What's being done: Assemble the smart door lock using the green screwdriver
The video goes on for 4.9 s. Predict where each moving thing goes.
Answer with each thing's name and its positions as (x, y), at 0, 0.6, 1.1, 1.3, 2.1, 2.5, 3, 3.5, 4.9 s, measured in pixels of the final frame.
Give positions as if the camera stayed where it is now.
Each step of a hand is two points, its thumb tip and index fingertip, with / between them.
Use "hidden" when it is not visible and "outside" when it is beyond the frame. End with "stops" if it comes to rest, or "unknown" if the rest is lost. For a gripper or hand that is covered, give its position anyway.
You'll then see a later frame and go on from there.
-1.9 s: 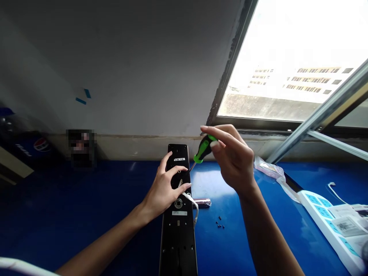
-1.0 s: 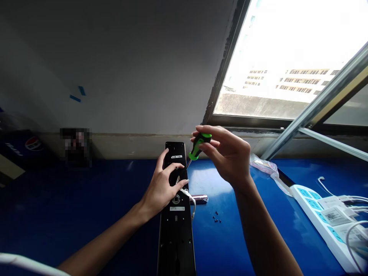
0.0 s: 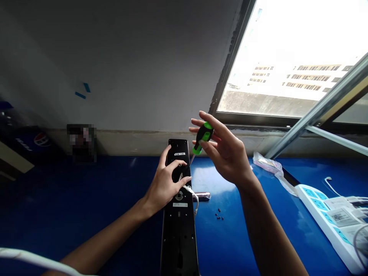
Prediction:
green and black screwdriver: (200, 143) (210, 143) (226, 172) (223, 172) (225, 172) (223, 171) (241, 164) (239, 164) (202, 170)
small black screw: hidden hidden hidden hidden hidden hidden (237, 208) (200, 203) hidden
left hand: (189, 176)/(187, 166) (189, 175)/(188, 161) (219, 213)/(216, 213) (223, 222)/(219, 217) (221, 226)/(217, 212) (219, 227)/(215, 213) (222, 208)/(216, 201) (200, 202)/(198, 201) (188, 198)/(187, 185)
right hand: (201, 144)/(198, 116) (205, 145)/(211, 119) (221, 176)/(217, 160) (220, 176)/(215, 160) (220, 176)/(216, 159) (219, 175)/(216, 159) (234, 167)/(237, 148) (227, 175)/(239, 140) (211, 165)/(199, 143)

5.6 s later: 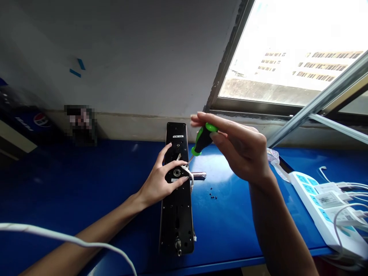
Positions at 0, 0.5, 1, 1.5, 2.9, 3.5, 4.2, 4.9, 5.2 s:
green and black screwdriver: (201, 143) (202, 149) (201, 143) (202, 143) (200, 146) (222, 158) (265, 162) (249, 201) (252, 216)
small black screw: hidden hidden hidden hidden hidden hidden (218, 196) (212, 243) (211, 246)
left hand: (186, 178)/(187, 165) (185, 179)/(186, 165) (185, 178)/(185, 167) (186, 178)/(183, 169) (187, 176)/(184, 167) (186, 167)/(194, 160) (212, 197)/(213, 195) (202, 222)/(207, 206) (192, 235)/(201, 199)
right hand: (210, 139)/(198, 120) (202, 152)/(201, 129) (209, 141)/(200, 118) (207, 142)/(201, 118) (194, 150)/(189, 130) (217, 161)/(216, 147) (253, 167)/(275, 140) (230, 208)/(274, 170) (230, 219)/(275, 197)

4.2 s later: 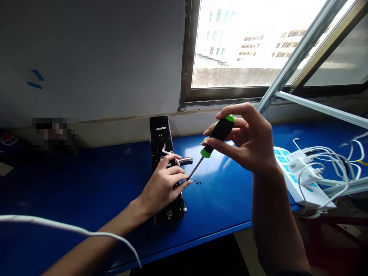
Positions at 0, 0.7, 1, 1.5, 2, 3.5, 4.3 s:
green and black screwdriver: (213, 141) (193, 174) (199, 187) (205, 214) (196, 215) (193, 219) (191, 221)
small black screw: (187, 179) (166, 215) (170, 218) (173, 236) (175, 234) (168, 243) (169, 243)
left hand: (190, 182)/(191, 181) (178, 205)/(184, 191) (176, 218)/(180, 186) (181, 218)/(180, 184) (181, 218)/(182, 190) (180, 216)/(183, 193) (180, 214)/(183, 193)
right hand: (206, 147)/(217, 120) (187, 185)/(197, 144) (191, 195)/(202, 166) (197, 218)/(215, 202) (189, 220)/(198, 208) (208, 216)/(196, 203) (202, 214)/(192, 204)

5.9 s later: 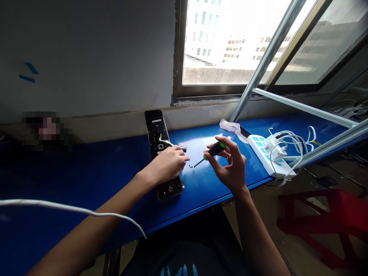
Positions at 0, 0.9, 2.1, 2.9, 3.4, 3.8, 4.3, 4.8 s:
green and black screwdriver: (212, 153) (210, 155) (155, 174) (149, 184) (151, 184) (146, 184) (145, 184) (146, 190)
small black screw: (194, 167) (174, 170) (136, 201) (132, 204) stops
left hand: (185, 163)/(190, 165) (179, 173)/(181, 172) (160, 198)/(164, 189) (160, 197)/(162, 182) (161, 197)/(161, 178) stops
right hand: (208, 156)/(215, 137) (199, 162)/(225, 137) (158, 182)/(142, 157) (160, 185)/(142, 169) (162, 183)/(145, 168) (158, 184)/(136, 168) (159, 187)/(132, 172) (154, 195)/(134, 180)

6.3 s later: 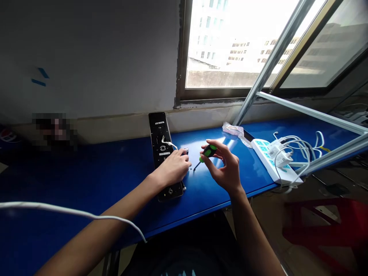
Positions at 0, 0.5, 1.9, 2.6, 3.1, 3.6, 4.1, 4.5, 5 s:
green and black screwdriver: (206, 155) (212, 152) (168, 131) (141, 148) (143, 149) (151, 152) (143, 152) (143, 154) (143, 151)
small black screw: (194, 170) (192, 168) (155, 163) (133, 165) (133, 166) (135, 169) (131, 168) stops
left hand: (188, 168)/(188, 170) (191, 170)/(190, 170) (161, 171)/(162, 168) (144, 162)/(152, 161) (141, 164)/(144, 165) (150, 158)/(146, 159) (151, 158)/(148, 154) (157, 163)/(152, 151) (158, 164)/(152, 150)
right hand: (204, 158)/(207, 141) (208, 158)/(217, 137) (165, 139)/(171, 111) (144, 156)/(132, 131) (154, 150)/(135, 130) (156, 157)/(144, 136) (157, 150)/(136, 135) (153, 157)/(135, 138) (154, 151)/(136, 133)

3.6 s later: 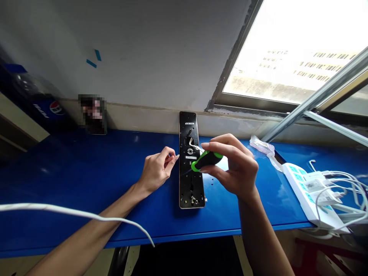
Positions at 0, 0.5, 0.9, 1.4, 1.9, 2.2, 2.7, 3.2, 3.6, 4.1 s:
green and black screwdriver: (203, 161) (197, 159) (197, 162) (196, 158) (195, 160) (193, 159) (197, 164) (197, 157) (239, 157) (239, 156)
left hand: (179, 158)/(174, 159) (180, 159)/(177, 153) (184, 165)/(179, 151) (184, 167)/(179, 150) (185, 167)/(179, 150) (185, 167)/(178, 149) (185, 167)/(179, 148) (185, 167)/(179, 147) (196, 168)/(200, 162) (201, 169)/(207, 164)
right hand: (202, 166)/(205, 143) (208, 159)/(199, 141) (201, 166)/(198, 145) (203, 159)/(197, 138) (201, 162)/(198, 143) (200, 161)/(194, 140) (193, 172)/(194, 148) (191, 167)/(193, 140) (232, 162)/(243, 139) (232, 162)/(243, 141)

